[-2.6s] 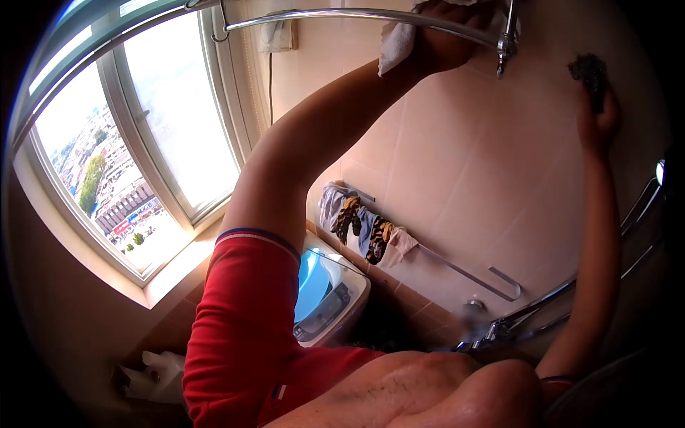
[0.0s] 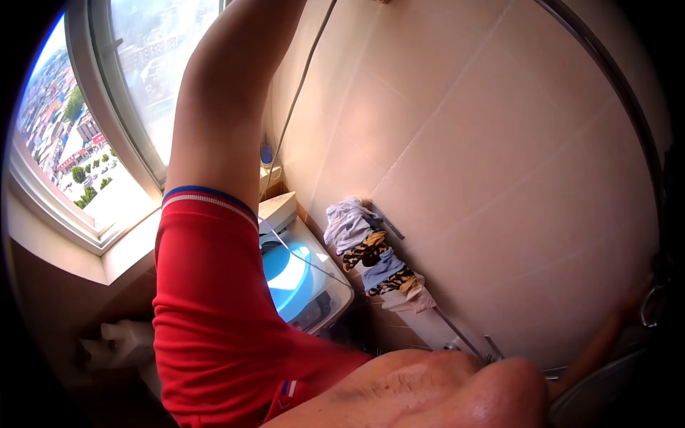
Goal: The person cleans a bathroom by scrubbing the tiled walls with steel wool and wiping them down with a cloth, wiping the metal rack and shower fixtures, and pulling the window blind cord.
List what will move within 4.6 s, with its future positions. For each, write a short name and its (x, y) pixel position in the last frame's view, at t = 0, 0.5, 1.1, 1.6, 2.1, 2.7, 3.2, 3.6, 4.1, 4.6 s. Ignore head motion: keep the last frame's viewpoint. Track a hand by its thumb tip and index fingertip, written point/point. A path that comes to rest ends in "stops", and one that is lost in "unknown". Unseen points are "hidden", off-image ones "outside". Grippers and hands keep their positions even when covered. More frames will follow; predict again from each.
white cleaning cloth: hidden hidden (356, 139) (524, 249) (478, 113) (583, 254) (451, 65) (504, 44) (567, 71) (597, 306)
steel wool scrubber: hidden hidden hidden hidden (655, 287) hidden hidden (585, 384) (588, 379) (587, 378)

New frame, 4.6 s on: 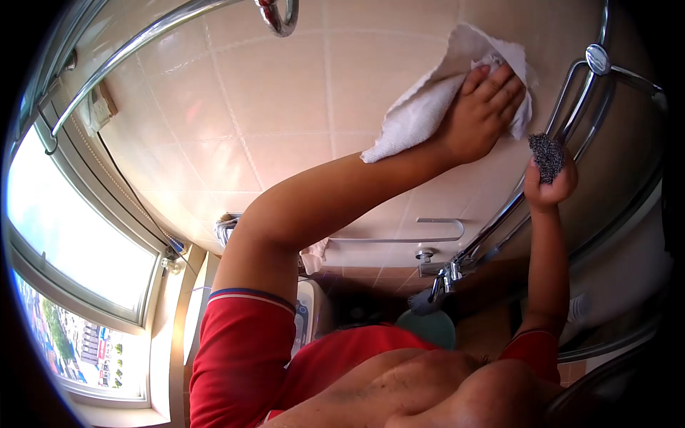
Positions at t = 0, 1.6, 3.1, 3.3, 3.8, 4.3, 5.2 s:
white cleaning cloth: (449, 91) hidden (176, 213) (208, 196) (314, 150) (274, 90) (146, 227)
steel wool scrubber: (546, 156) hidden (548, 160) (547, 161) (545, 163) (531, 250) (432, 305)

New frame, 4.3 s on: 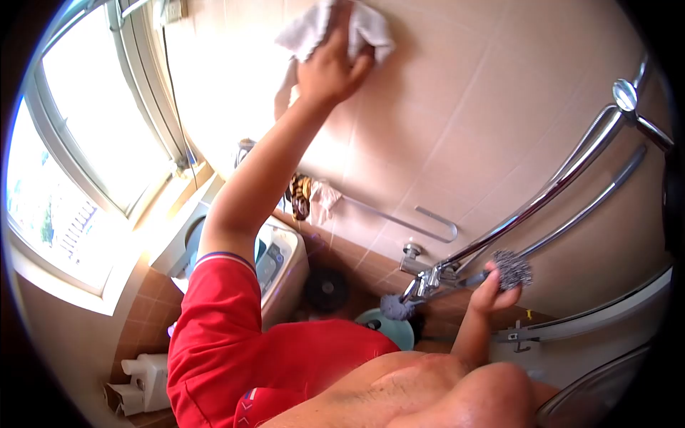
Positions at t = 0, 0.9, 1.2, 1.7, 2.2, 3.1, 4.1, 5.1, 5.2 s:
white cleaning cloth: (326, 32) (207, 22) hidden hidden outside (220, 250) (269, 276) outside outside
steel wool scrubber: (512, 270) (399, 297) (395, 294) (385, 301) (369, 300) (299, 289) (264, 312) hidden hidden
left hand: (368, 54)/(348, 9) (106, 29)/outside unknown
right hand: (496, 274)/(501, 265) (395, 303)/(395, 302) (390, 300)/(390, 303) (382, 307)/(380, 311) (364, 306)/(361, 306) (308, 291)/(299, 303) (283, 291)/(286, 263) unknown

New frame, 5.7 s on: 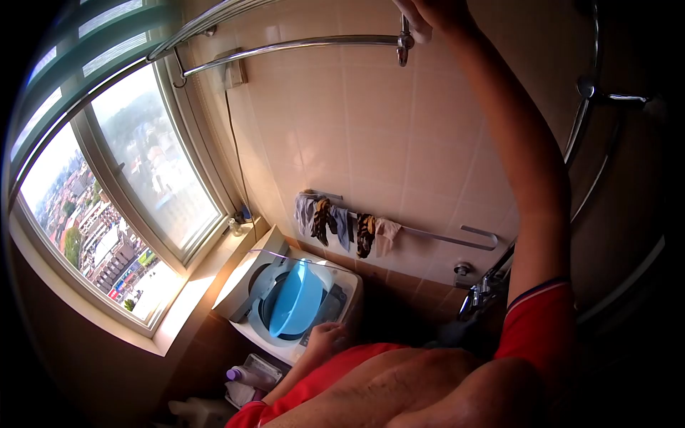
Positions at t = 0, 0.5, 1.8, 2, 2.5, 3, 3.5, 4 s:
white cleaning cloth: (415, 21) hidden (416, 24) (416, 41) (465, 54) (476, 131) (345, 222) (330, 248)
steel wool scrubber: hidden hidden (344, 338) (343, 338) (346, 332) (340, 332) (329, 317) hidden
left hand: (343, 327)/(346, 327) (346, 324)/(349, 324) (345, 336)/(347, 329) (345, 329)/(349, 329) (347, 322)/(352, 323) (343, 319)/(349, 323) (337, 291)/(334, 275) (321, 230)/(323, 209)
right hand: outside outside outside outside (456, 17)/(453, 10) (503, 85)/(499, 86) (362, 199)/(357, 190) (364, 280)/(367, 262)

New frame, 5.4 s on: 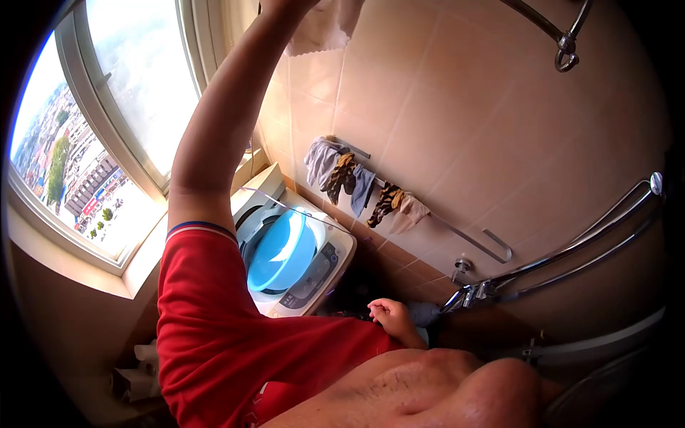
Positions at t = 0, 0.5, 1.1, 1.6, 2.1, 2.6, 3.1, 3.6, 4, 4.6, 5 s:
white cleaning cloth: (324, 24) (359, 86) (402, 183) (405, 286) (560, 238) (507, 189) (545, 192) (454, 179) (481, 230) (559, 227) (511, 253)
steel wool scrubber: hidden hidden (387, 153) (343, 287) (340, 312) (332, 314) (320, 314) (332, 310) (315, 316) (313, 317) (319, 313)

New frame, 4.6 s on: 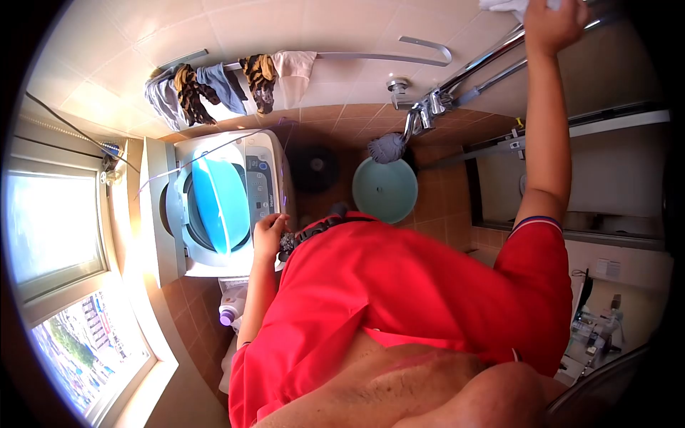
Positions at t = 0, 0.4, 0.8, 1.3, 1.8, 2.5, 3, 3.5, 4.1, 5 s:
white cleaning cloth: (508, 6) (451, 53) outside outside hidden (305, 214) (308, 231) (304, 241) stops
steel wool scrubber: (287, 244) (288, 236) (288, 231) (287, 225) (286, 222) (278, 238) (290, 246) (270, 266) stops
left hand: (283, 217)/(287, 219) (287, 209)/(290, 210) (288, 208)/(290, 211) (287, 204)/(290, 206) (285, 203)/(289, 203) (272, 205)/(271, 201) (290, 208)/(286, 202) (275, 218)/(285, 233) (284, 229)/(290, 234) (278, 224)/(289, 231)
right hand: outside (457, 48)/(456, 37) unknown

